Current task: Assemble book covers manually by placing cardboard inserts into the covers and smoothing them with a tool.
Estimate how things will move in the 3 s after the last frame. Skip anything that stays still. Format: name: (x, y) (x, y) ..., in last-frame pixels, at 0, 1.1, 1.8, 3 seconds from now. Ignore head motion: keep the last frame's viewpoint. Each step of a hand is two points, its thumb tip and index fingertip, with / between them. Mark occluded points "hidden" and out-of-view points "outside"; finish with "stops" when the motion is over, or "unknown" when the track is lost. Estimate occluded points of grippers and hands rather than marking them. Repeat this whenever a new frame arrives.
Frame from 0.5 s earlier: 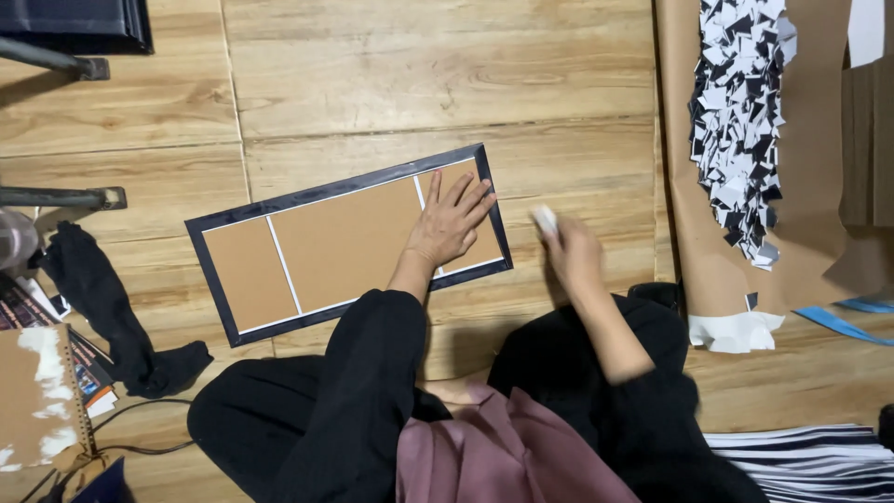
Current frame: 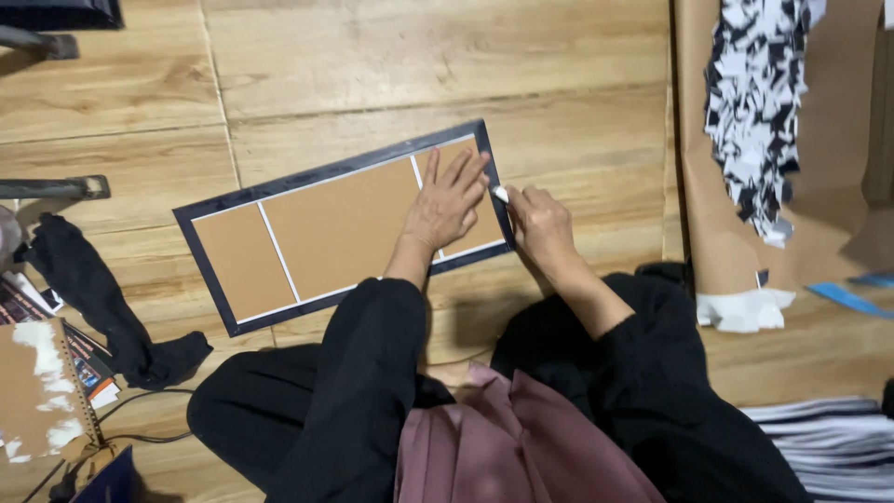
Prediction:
small white smoothing tool: (501, 194) (493, 245) hidden hidden
left hand: (475, 208)/(487, 182) (457, 210)/(443, 146) (306, 296)/(237, 211) (283, 301)/(199, 219)
right hand: (511, 209)/(506, 201) (504, 256)/(501, 251) (333, 173)/(323, 156) (298, 181)/(299, 169)

